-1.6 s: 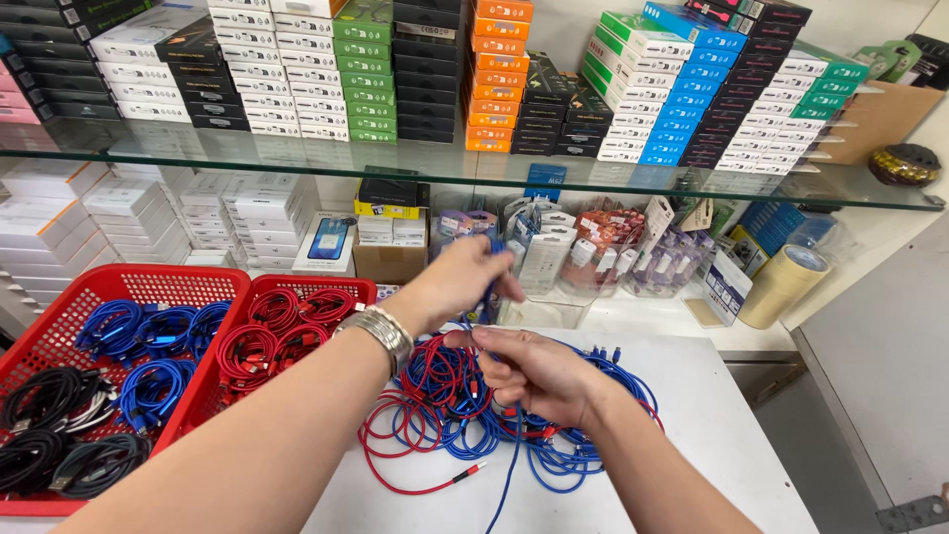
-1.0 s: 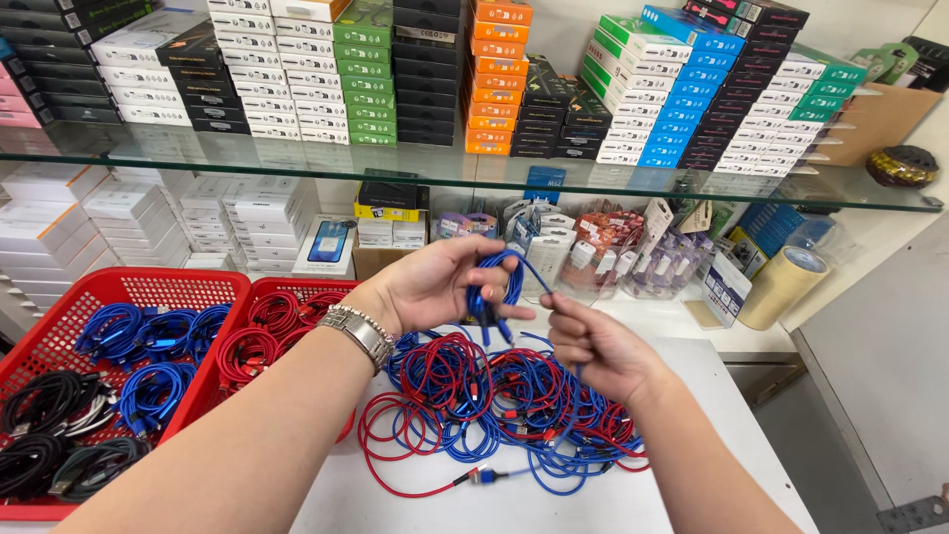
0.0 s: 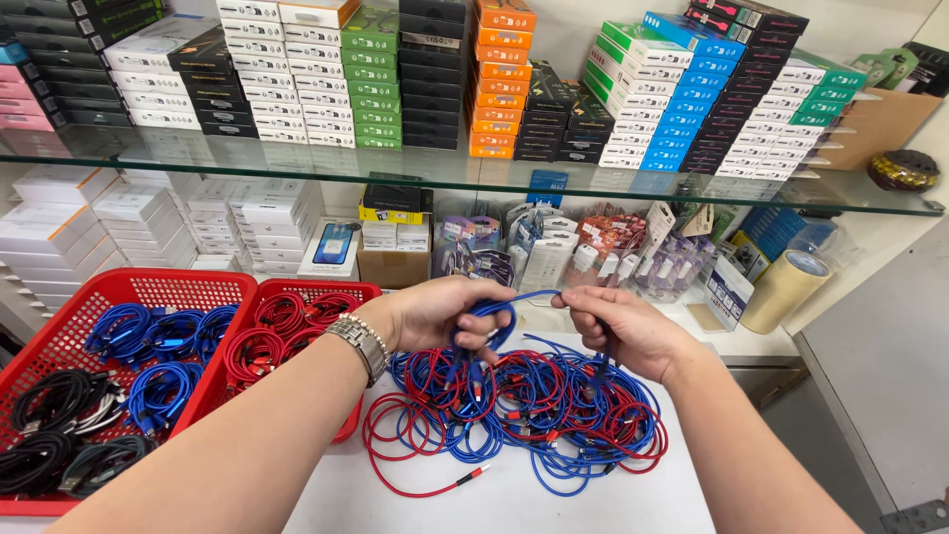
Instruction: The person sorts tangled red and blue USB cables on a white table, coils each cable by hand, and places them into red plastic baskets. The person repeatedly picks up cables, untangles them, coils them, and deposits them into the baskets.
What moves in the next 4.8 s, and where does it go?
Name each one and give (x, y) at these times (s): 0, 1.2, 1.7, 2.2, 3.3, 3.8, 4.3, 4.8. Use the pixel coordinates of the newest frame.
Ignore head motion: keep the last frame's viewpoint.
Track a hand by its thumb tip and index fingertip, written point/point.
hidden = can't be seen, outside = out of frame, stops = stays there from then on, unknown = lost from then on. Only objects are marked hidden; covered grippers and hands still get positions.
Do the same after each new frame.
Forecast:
blue braided USB cable: (494, 319) (483, 312) (499, 315) (497, 332) (486, 335) (485, 315) (404, 302) (262, 315)
left hand: (507, 290)/(499, 320) (489, 282)/(470, 304) (513, 295)/(500, 314) (484, 308)/(491, 323) (506, 326)/(496, 317) (478, 313)/(479, 291) (380, 297)/(375, 277) (212, 321)/(208, 309)
right hand: (570, 292)/(560, 306) (488, 313)/(482, 317) (512, 312)/(500, 314) (525, 314)/(511, 319) (525, 316)/(513, 310) (508, 302)/(500, 297) (423, 287)/(423, 279) (276, 305)/(271, 292)

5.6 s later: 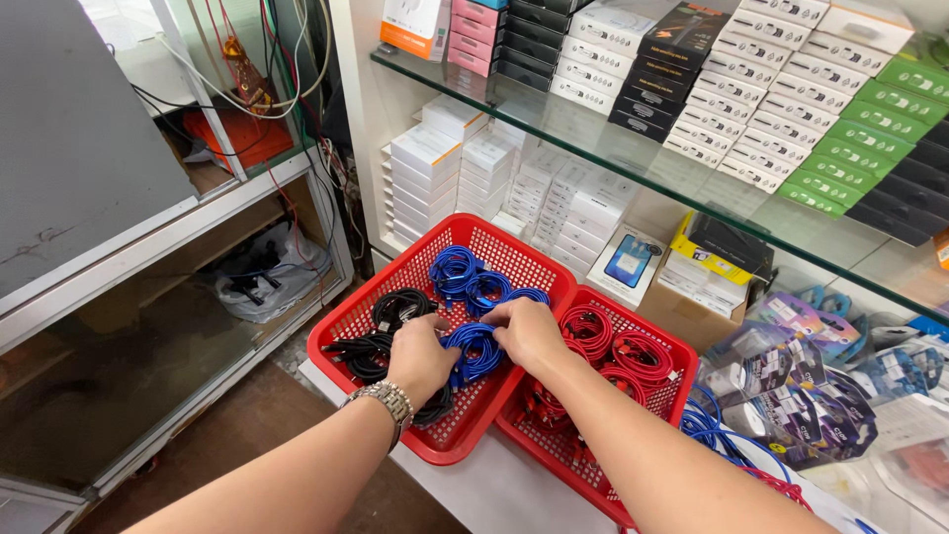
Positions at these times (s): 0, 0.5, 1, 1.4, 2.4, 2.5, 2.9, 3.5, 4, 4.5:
tangle of red and blue cables: (741, 463) (741, 463) (741, 463) (741, 463) outside outside outside outside outside outside
left hand: (457, 352)/(447, 333) (519, 332)/(513, 324) (750, 440)/(743, 428) outside outside outside outside outside outside outside
right hand: (496, 334)/(482, 319) (533, 333)/(530, 319) (741, 449)/(730, 444) outside outside outside outside outside outside outside

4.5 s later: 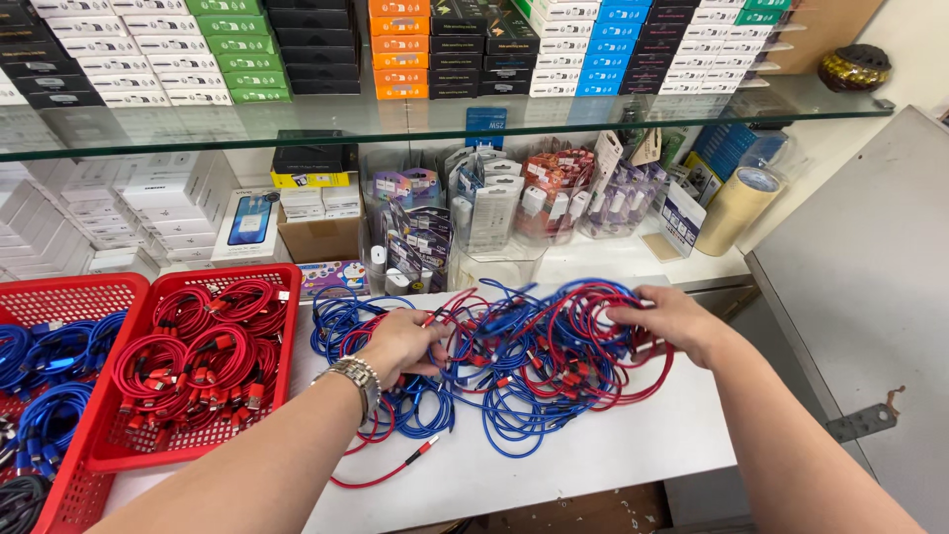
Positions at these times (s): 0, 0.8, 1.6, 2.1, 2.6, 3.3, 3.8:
tangle of red and blue cables: (534, 356) (504, 383) (484, 404) (465, 399) stops
red braided USB cable: (605, 334) (596, 369) (596, 369) (522, 296) (560, 389) stops
blue braided USB cable: hidden (424, 284) (436, 351) (398, 336) (393, 332) (515, 281) (629, 293)
left hand: (445, 330)/(446, 340) (360, 235)/(384, 244) (409, 245)/(436, 287) (358, 274)/(390, 313) (339, 259)/(381, 294) (365, 316)/(392, 327) (322, 324)/(344, 331)
right hand: (614, 318)/(619, 314) (472, 312)/(471, 325) (482, 351)/(492, 339) (536, 269)/(531, 269) (429, 374)/(428, 333) (562, 257)/(552, 266) (701, 251)/(686, 251)

